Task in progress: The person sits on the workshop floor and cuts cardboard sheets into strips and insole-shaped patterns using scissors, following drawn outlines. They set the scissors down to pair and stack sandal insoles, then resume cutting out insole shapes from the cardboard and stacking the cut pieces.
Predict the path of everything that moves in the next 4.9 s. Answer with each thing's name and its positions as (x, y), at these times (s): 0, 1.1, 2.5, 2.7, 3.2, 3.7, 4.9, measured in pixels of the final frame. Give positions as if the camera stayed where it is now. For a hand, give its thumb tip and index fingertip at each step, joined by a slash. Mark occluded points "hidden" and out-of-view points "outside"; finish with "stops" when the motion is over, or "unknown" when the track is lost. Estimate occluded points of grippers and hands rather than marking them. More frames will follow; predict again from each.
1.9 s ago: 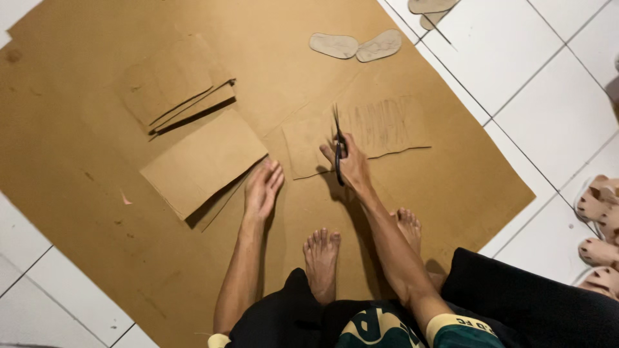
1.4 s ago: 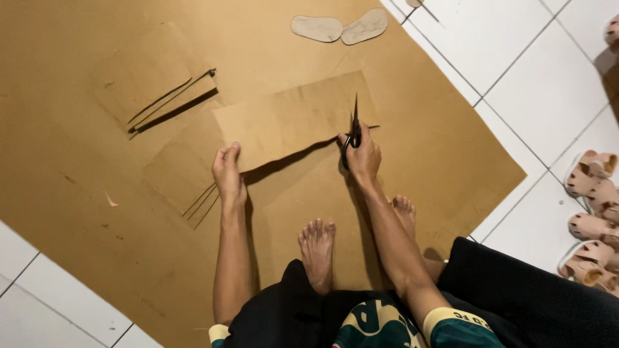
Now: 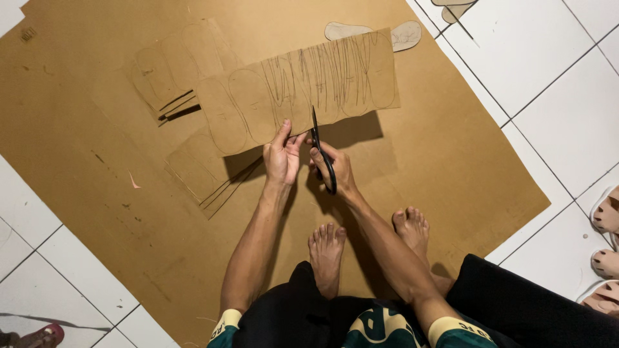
black scissors: (320, 153) (329, 147) (399, 120) (383, 129) (394, 114) (272, 106) (245, 50)
long cardboard strip with pen lines: (300, 91) (309, 110) (337, 151) (333, 151) (343, 134) (243, 148) (259, 154)
stack of cardboard pieces: (174, 73) (174, 73) (174, 73) (174, 73) (174, 73) (174, 73) (189, 75)
left hand: (284, 124)/(293, 121) (294, 142)/(296, 133) (352, 197)/(353, 202) (298, 176)/(289, 169) (246, 174)/(230, 169) (192, 181)/(179, 184) (174, 88)/(143, 111)
right hand: (312, 149)/(308, 144) (321, 141)/(319, 154) (381, 119)/(397, 115) (370, 131)/(388, 127) (375, 118)/(385, 111) (264, 114)/(271, 102) (233, 63)/(249, 47)

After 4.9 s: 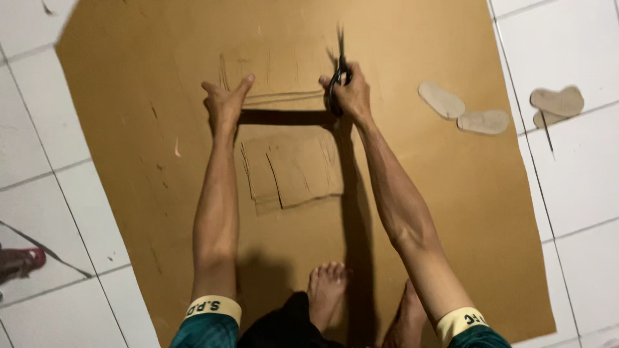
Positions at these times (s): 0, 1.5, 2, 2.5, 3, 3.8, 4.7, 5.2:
black scissors: (339, 73) (450, 207) (459, 206) stops
stack of cardboard pieces: (280, 77) (384, 178) stops
grey insole template: (441, 100) (441, 100) (441, 100) (441, 100) (441, 100) (441, 100) (507, 135) (559, 135)
grey insole template: (483, 122) (483, 122) (483, 122) (483, 122) (483, 122) hidden (489, 138) (537, 136)
grey insole template: (556, 101) (556, 101) (556, 101) (546, 88) (572, 81) (548, 138) (485, 133) (527, 131)
grey insole template: (548, 117) (548, 117) (548, 117) (560, 115) (594, 109) (550, 140) (489, 137) (535, 135)
thin black pen refill: (547, 133) (547, 133) (547, 133) hidden hidden hidden (523, 146) (524, 132)
left hand: (255, 78)/(213, 84) (386, 117)/(383, 88) (466, 103)/(465, 93) (521, 108)/(520, 86) (557, 94)/(548, 88) (500, 117)/(505, 104) (501, 112)/(500, 107) (566, 110)/(552, 82)
right hand: (320, 77)/(341, 68) (448, 219)/(465, 207) (533, 130)/(546, 139) (537, 124)/(563, 117) (576, 111)/(580, 104) (531, 143)/(540, 132) (522, 154)/(526, 157) (525, 140)/(529, 138)

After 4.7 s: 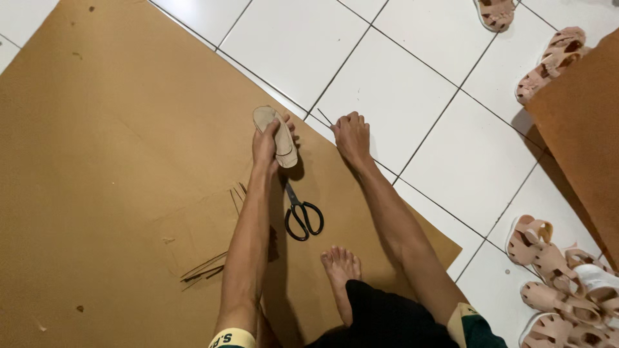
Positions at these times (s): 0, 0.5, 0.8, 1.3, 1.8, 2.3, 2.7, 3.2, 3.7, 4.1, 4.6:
grey insole template: (275, 135) (269, 131) (184, 115) hidden hidden hidden hidden hidden hidden hidden hidden
grey insole template: (278, 140) (272, 134) (191, 120) hidden hidden hidden hidden hidden hidden hidden hidden
grey insole template: (276, 136) (272, 131) (198, 115) hidden hidden hidden hidden hidden hidden hidden hidden
grey insole template: (278, 139) (273, 134) (197, 119) hidden hidden hidden hidden hidden hidden hidden hidden
thin black pen refill: (326, 118) (274, 131) (217, 115) outside hidden hidden hidden hidden hidden hidden hidden
left hand: (273, 113)/(277, 106) (275, 101)/(264, 81) (185, 70)/(130, 46) unknown
right hand: (331, 123)/(339, 122) (284, 134)/(295, 125) (241, 115)/(240, 108) unknown

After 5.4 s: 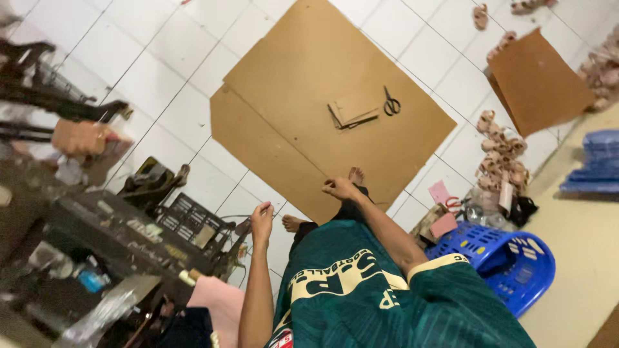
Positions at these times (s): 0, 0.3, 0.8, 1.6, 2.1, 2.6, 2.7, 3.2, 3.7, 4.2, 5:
brown leather sheet: (537, 82) (537, 82) (537, 82) (537, 82) (537, 82) (537, 82) (537, 82) (541, 81) (585, 73) (514, 61) (429, 70)
left hand: (272, 199)/(270, 196) (336, 156)/(330, 152) (389, 123)/(383, 119) (433, 58)/(424, 58) (428, 83)/(420, 83) (451, 48)/(446, 48) (460, 40)/(456, 39) (448, 45)/(446, 42) (483, 35)/(476, 16) (490, 25)/(482, 30) (411, 71)/(408, 77)
right hand: (314, 185)/(318, 178) (409, 151)/(409, 154) (445, 123)/(441, 128) (488, 87)/(482, 94) (492, 82)/(490, 86) (467, 68)/(472, 67) (470, 65)/(476, 61) (511, 55)/(520, 51) (618, 50)/outside (611, 49)/outside (424, 99)/(435, 74)

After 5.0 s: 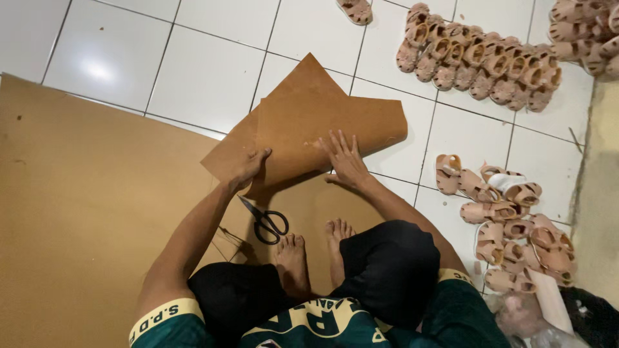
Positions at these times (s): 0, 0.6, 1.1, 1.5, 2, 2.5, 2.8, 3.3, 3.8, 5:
stack of cardboard pieces: (227, 246) (227, 246) (227, 246) (227, 246) (227, 246) (227, 246) (227, 246) (208, 261) (197, 269) (288, 194)
brown leather sheet: (305, 130) (274, 120) (274, 122) (382, 163) (421, 277) (428, 268) (415, 242) hidden hidden hidden
left hand: (272, 148)/(274, 159) (237, 171)/(237, 169) (242, 174)/(227, 176) (272, 175)/(266, 179) (260, 129)/(256, 129) (247, 133)/(241, 123) (201, 194)/(192, 188) (204, 239)/(189, 232) (204, 269)/(181, 248) (284, 183)/(250, 162)
right hand: (322, 181)/(318, 136) (304, 161)/(306, 129) (301, 136)/(307, 139) (419, 179)/(424, 170) (416, 292)/(419, 285) (311, 180)/(307, 161) (358, 258)/(344, 244) (331, 226)/(308, 210) (223, 188)/(187, 172) (304, 177)/(298, 154)

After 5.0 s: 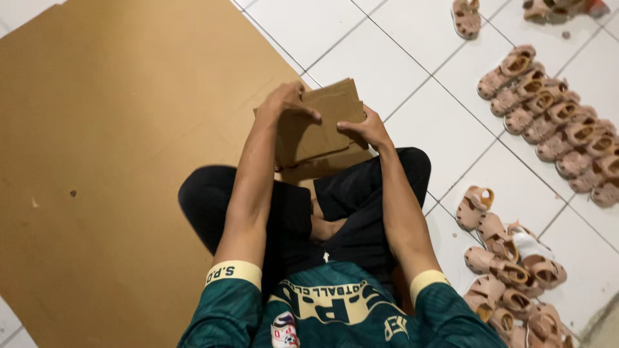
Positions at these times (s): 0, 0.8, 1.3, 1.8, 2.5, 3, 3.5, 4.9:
black scissors: hidden (307, 142) (304, 148) (362, 171) (346, 201) (354, 186) (356, 187) (363, 160)
stack of cardboard pieces: (317, 124) (354, 120) (373, 122) stops
cardboard piece with insole outlines: (317, 118) (358, 118) (359, 118) (361, 117) (354, 96) (366, 100) (369, 101) (378, 70)
left hand: (318, 122)/(300, 92) (301, 147)/(287, 132) (307, 147)/(292, 153) (350, 133)/(329, 115) (325, 123)/(302, 87) (330, 135)/(323, 101) (334, 135)/(307, 94) (339, 107)/(335, 79)
right hand: (338, 126)/(345, 108) (381, 116)/(399, 104) (299, 159)/(308, 138) (358, 167)/(352, 166) (341, 198)/(335, 194) (346, 183)/(345, 169) (349, 185)/(345, 169) (352, 161)/(349, 146)

